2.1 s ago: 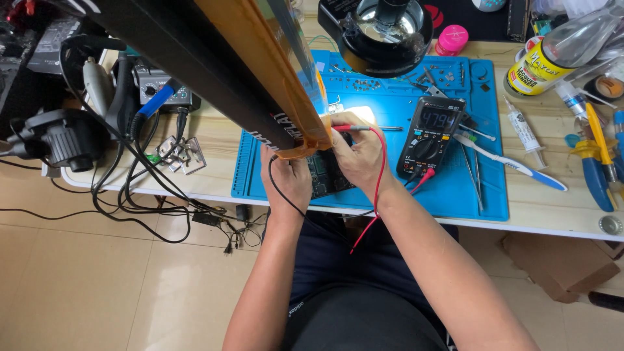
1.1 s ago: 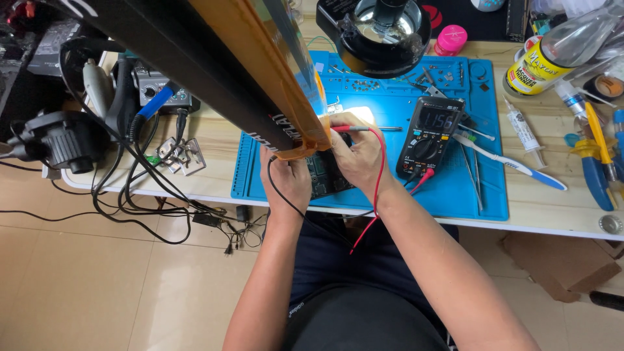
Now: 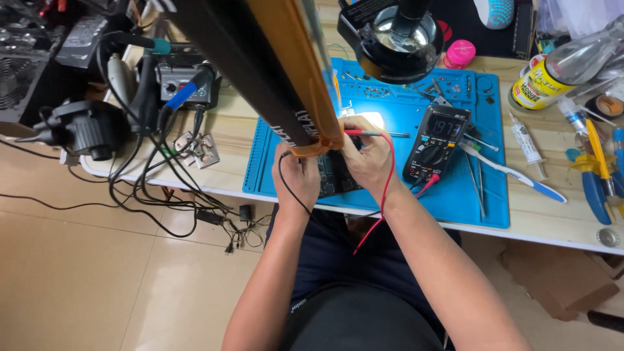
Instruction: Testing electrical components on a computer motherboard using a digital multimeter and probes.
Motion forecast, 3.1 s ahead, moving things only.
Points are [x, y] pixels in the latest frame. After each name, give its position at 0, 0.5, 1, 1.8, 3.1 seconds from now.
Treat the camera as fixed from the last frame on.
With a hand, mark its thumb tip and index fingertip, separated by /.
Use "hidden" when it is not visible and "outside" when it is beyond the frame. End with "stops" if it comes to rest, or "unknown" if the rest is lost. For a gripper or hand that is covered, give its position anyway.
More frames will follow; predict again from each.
red multimeter probe: [356, 133] [360, 143] [360, 150] [364, 132] [358, 147]
black multimeter probe: [286, 154] [290, 153] [286, 147] [274, 132] [280, 149]
left hand: [301, 148]/[299, 127] [302, 144]/[309, 140] [297, 138]/[306, 137] [297, 124]/[299, 116] [293, 134]/[287, 116]
right hand: [334, 128]/[331, 129] [340, 137]/[338, 136] [340, 135]/[332, 138] [344, 120]/[334, 121] [340, 140]/[338, 140]

